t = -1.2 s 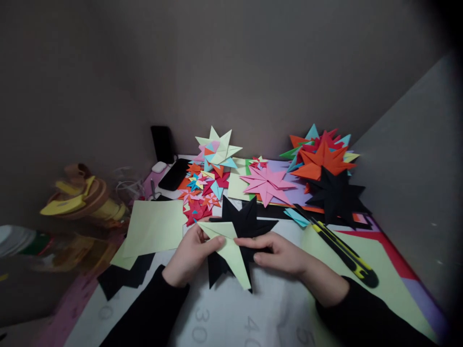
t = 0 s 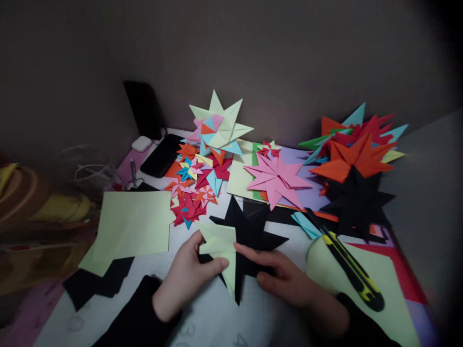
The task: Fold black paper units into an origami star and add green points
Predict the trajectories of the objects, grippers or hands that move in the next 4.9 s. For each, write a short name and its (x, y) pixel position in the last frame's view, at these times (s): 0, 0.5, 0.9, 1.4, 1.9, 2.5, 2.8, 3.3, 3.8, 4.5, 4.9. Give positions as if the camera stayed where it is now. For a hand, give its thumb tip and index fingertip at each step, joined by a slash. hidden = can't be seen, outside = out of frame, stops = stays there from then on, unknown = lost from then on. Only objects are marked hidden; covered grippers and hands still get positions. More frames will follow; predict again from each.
black origami star with pale green points: (239, 248) (241, 236) (237, 240) (234, 244) (242, 246) (236, 256) (236, 253) (237, 257) (241, 310) (225, 251) (223, 263)
left hand: (228, 257)/(223, 234) (230, 265)/(223, 231) (225, 248)/(223, 238) (228, 260)/(216, 229) (225, 270)/(190, 213) (217, 258)/(219, 241) (216, 251)/(220, 233) (212, 249)/(220, 234) (215, 292)/(224, 278) (203, 269)/(202, 266) (212, 279)/(214, 260)
right hand: (255, 280)/(236, 247) (257, 262)/(240, 232) (255, 277)/(232, 240) (251, 283)/(230, 242) (256, 272)/(238, 238) (261, 286)/(233, 254) (266, 279)/(232, 251) (276, 266)/(235, 252) unknown

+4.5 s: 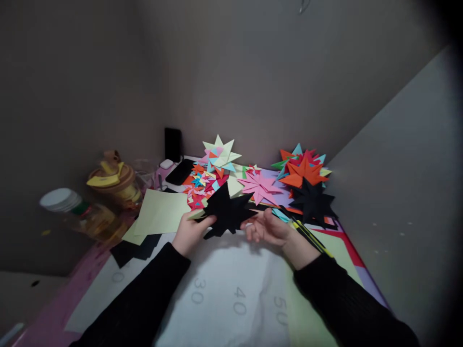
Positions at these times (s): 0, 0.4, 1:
black origami star with pale green points: (229, 211) (227, 218) (226, 223)
right hand: (264, 207)/(240, 214) (234, 218)/(240, 204) (230, 218)/(232, 214)

